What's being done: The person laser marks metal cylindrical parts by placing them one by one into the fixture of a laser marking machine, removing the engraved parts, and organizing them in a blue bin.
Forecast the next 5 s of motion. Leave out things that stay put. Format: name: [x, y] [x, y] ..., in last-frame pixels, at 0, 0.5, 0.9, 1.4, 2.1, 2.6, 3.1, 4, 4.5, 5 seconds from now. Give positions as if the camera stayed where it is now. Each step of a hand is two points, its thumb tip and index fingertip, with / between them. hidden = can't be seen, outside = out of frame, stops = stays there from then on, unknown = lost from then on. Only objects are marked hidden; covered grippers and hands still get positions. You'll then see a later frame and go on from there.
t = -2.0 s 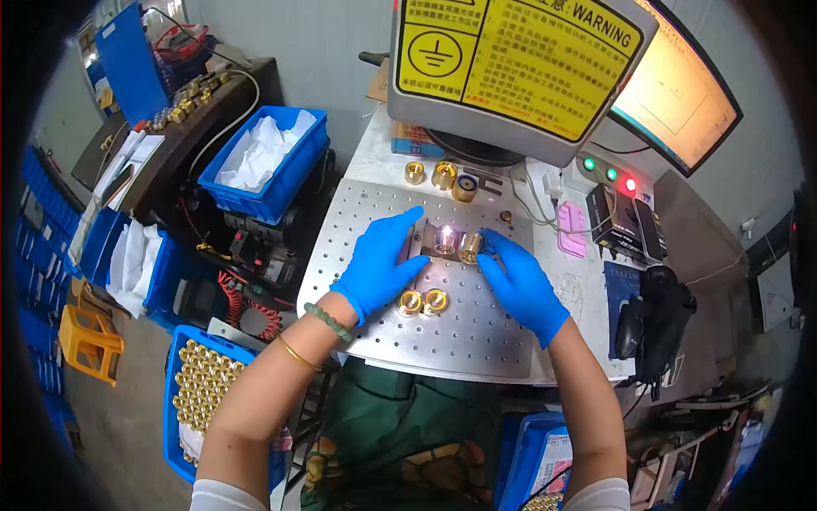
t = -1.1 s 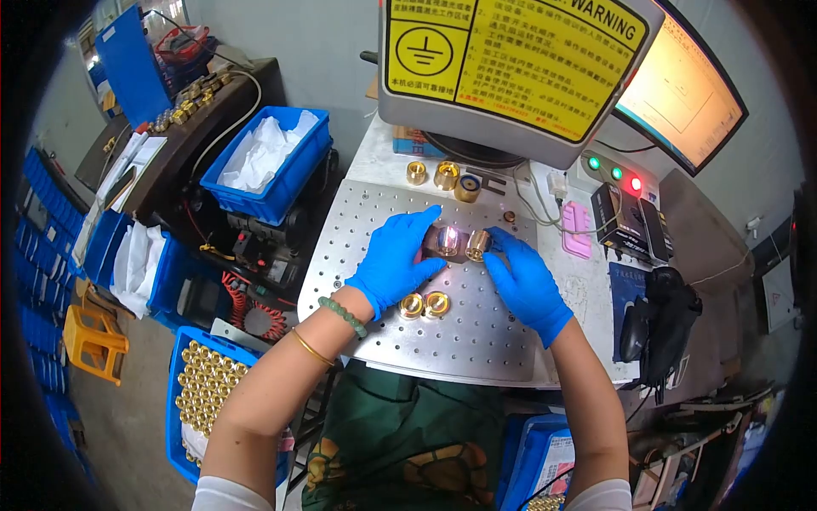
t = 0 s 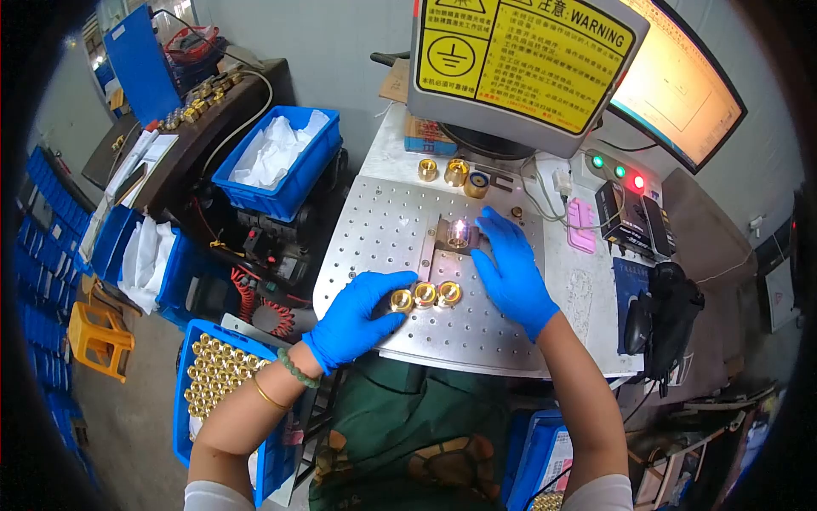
brass cylindrical part: [402, 300] [406, 313] [411, 345] [228, 458] hidden hidden hidden hidden hidden hidden
brass cylindrical part: [425, 295] [426, 303] [425, 328] hidden hidden hidden hidden hidden hidden hidden
brass cylindrical part: [449, 294] [449, 294] [437, 305] hidden hidden hidden hidden hidden hidden hidden
handful of brass parts: hidden hidden hidden hidden hidden [549, 507] [537, 502] [555, 437] [568, 333] [513, 273]
left hand: [404, 319]/[409, 279] [416, 302]/[425, 295] [407, 338]/[414, 324] [224, 456]/[213, 450] [230, 398]/[220, 379] [424, 304]/[434, 278] [425, 300]/[433, 279] [440, 316]/[442, 297] stops
right hand: [477, 255]/[481, 221] [484, 305]/[489, 276] [483, 308]/[487, 279] [486, 301]/[489, 268] [537, 322]/[547, 280] [611, 481]/[614, 477] [517, 510]/[517, 502] [584, 493]/[583, 489] [580, 344]/[575, 311] [638, 358]/[635, 341]

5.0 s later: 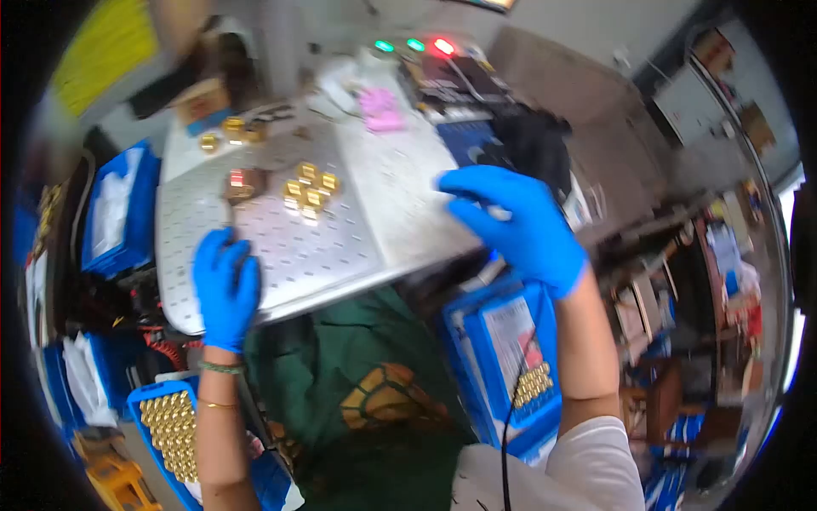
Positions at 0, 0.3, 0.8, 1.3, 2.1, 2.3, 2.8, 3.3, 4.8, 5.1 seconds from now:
handful of brass parts: hidden [528, 391] [520, 387] [578, 353] [280, 219] stops
handful of brass parts: hidden hidden hidden hidden hidden [558, 367] [534, 378] [541, 370] [324, 228] [324, 228]
left hand: [250, 264]/[245, 248] [246, 261]/[244, 246] [244, 262]/[242, 246] [250, 262]/[241, 248] [249, 264]/[244, 248] [244, 262]/[242, 247] [239, 260]/[238, 246] [249, 264]/[246, 249] [242, 260]/[240, 246] [232, 260]/[233, 245]
right hand: [459, 202]/[448, 185] [550, 352]/[552, 340] [514, 389]/[518, 380] [579, 359]/[575, 349] [372, 220]/[367, 199] [566, 293]/[563, 285] [531, 379]/[534, 369] [546, 368]/[543, 363] [543, 375]/[543, 372] [549, 371]/[550, 368]

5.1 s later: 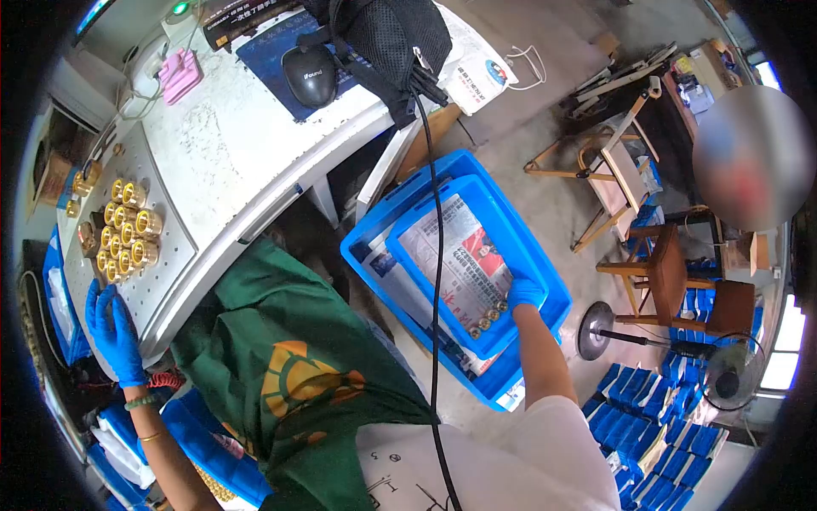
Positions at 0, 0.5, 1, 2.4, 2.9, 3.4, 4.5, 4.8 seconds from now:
handful of brass parts: [489, 316] [485, 313] [378, 257] [136, 255] [136, 255] hidden hidden hidden
brass cylindrical part: hidden hidden [367, 412] [481, 331] [502, 282] [70, 228] hidden hidden
brass cylindrical part: hidden hidden hidden hidden hidden hidden [65, 281] [59, 261]
left hand: [113, 304]/[108, 290] [114, 302]/[110, 290] [109, 306]/[99, 300] [116, 301]/[111, 291] [115, 303]/[109, 293] [107, 309]/[96, 302] [60, 286]/[71, 255] [60, 263]/[69, 243]
right hand: [516, 275]/[518, 271] [482, 309]/[487, 304] [398, 288]/[367, 235] [485, 325]/[497, 318] [502, 297]/[508, 283] [102, 262]/[90, 244] [75, 276]/[55, 264] [64, 275]/[56, 250]

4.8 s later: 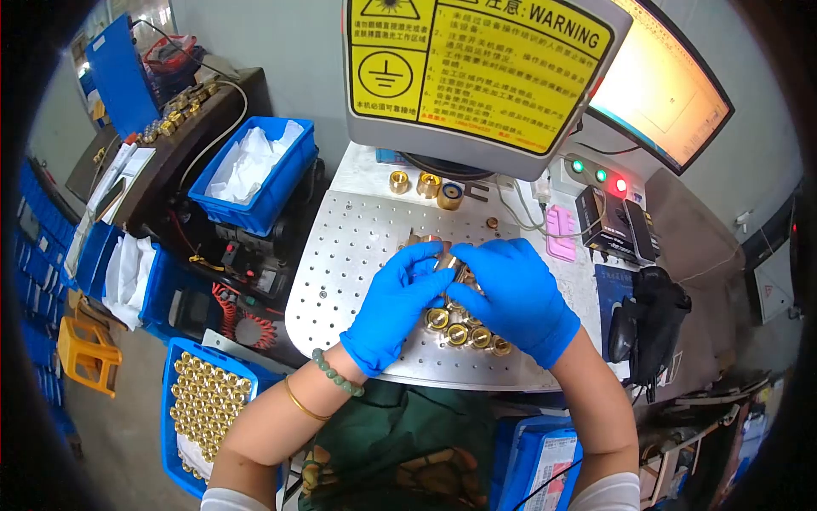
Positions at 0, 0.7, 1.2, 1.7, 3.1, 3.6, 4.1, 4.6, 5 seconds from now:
brass cylindrical part: [433, 243] [384, 297] [401, 313] [401, 314] hidden [402, 313] stops
brass cylindrical part: [448, 266] [431, 246] [431, 246] [430, 250] [430, 250] [430, 250] [431, 248] [366, 290] [377, 309]
brass cylindrical part: hidden hidden hidden [466, 267] [429, 300] [456, 257] [455, 248] [431, 249] [430, 250]
left hand: [445, 268]/[442, 250] [396, 311]/[386, 290] [406, 328]/[406, 295] [410, 333]/[411, 295] [426, 301]/[419, 263] [409, 272]/[400, 229] [434, 271]/[430, 216] [376, 306]/[371, 282] [380, 330]/[381, 282]
right hand: [454, 292]/[460, 260] [437, 253]/[439, 233] [437, 253]/[437, 233] [452, 273]/[456, 257] [433, 327]/[437, 294] [462, 280]/[466, 248] [464, 264]/[467, 237] [438, 259]/[441, 236] [508, 275]/[511, 259]

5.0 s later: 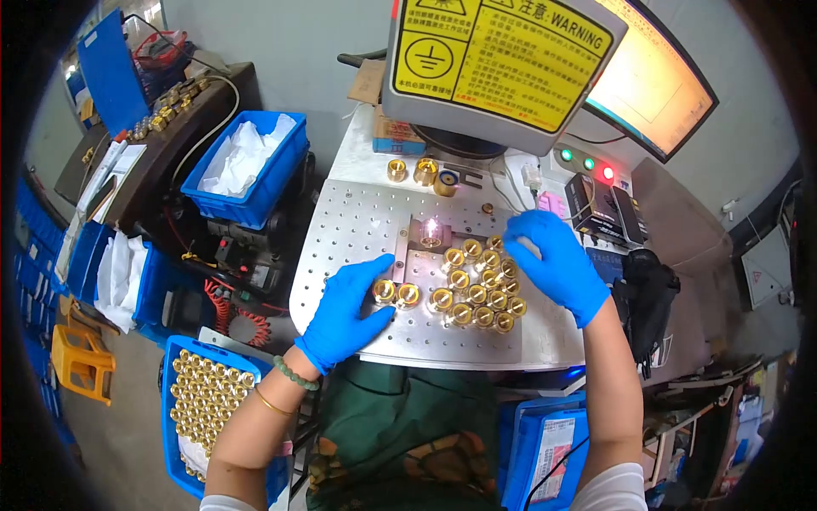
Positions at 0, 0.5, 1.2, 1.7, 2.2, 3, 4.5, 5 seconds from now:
brass cylindrical part: [408, 295] [408, 295] [408, 295] [408, 295] [408, 295] [408, 295] [356, 330] hidden
brass cylindrical part: [384, 291] [386, 293] [386, 293] [386, 293] [386, 293] [386, 293] [351, 350] hidden
brass cylindrical part: [431, 233] [431, 233] [431, 233] [431, 233] [431, 233] [422, 223] [341, 376] [193, 453]
brass cylindrical part: hidden [466, 297] [458, 242] [468, 233] [462, 233] [451, 228] [433, 231] [433, 231]
left hand: [388, 312]/[388, 264] [440, 294]/[451, 267] [436, 256]/[425, 231] [419, 254]/[406, 200] [422, 262]/[419, 204] [425, 240]/[419, 207] [331, 372]/[332, 356] [195, 460]/[185, 451]
right hand: [509, 253]/[511, 239] [482, 311]/[473, 289] [467, 270]/[470, 228] [477, 246]/[481, 221] [470, 247]/[475, 223] [458, 240]/[463, 217] [471, 281]/[466, 264] [480, 275]/[473, 254]

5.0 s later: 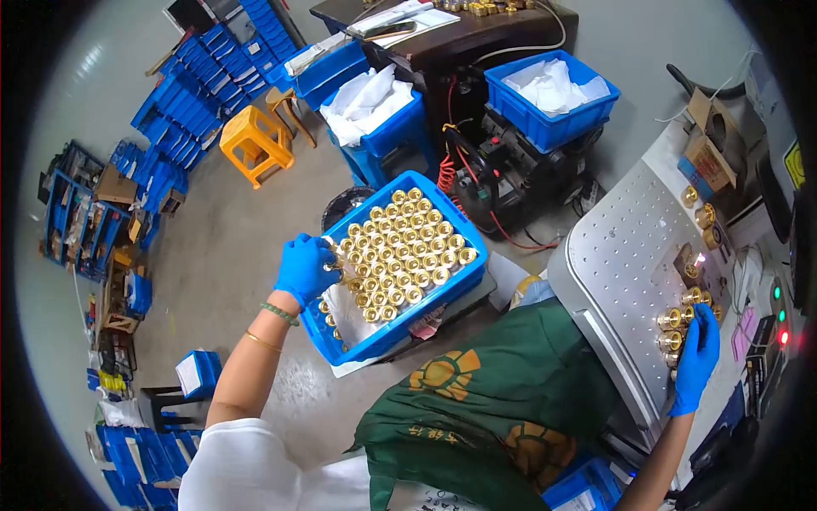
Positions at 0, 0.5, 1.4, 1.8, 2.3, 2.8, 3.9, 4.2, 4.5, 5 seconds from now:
brass cylindrical part: [693, 264] [693, 264] [693, 264] [693, 264] [695, 255] [657, 308] [656, 306] [656, 306] [656, 306] hidden
brass cylindrical part: hidden hidden [672, 318] [699, 290] [710, 271] [697, 264] stops
left hand: [340, 277]/[336, 264] [342, 271]/[338, 263] [676, 259]/[689, 240] [706, 279]/[705, 274] [690, 264]/[702, 237] [656, 320]/[678, 301] [330, 237]/[337, 236] [327, 247]/[332, 236] [563, 225]/[566, 169] [701, 314]/[710, 292]
right hand: [695, 326]/[702, 306] [695, 326]/[700, 307] [669, 326]/[676, 320] [700, 307]/[710, 288] [713, 286]/[721, 273] [699, 275]/[708, 263] [730, 348]/[735, 324] [731, 345]/[738, 322] [702, 348]/[711, 333] [692, 341]/[699, 329]

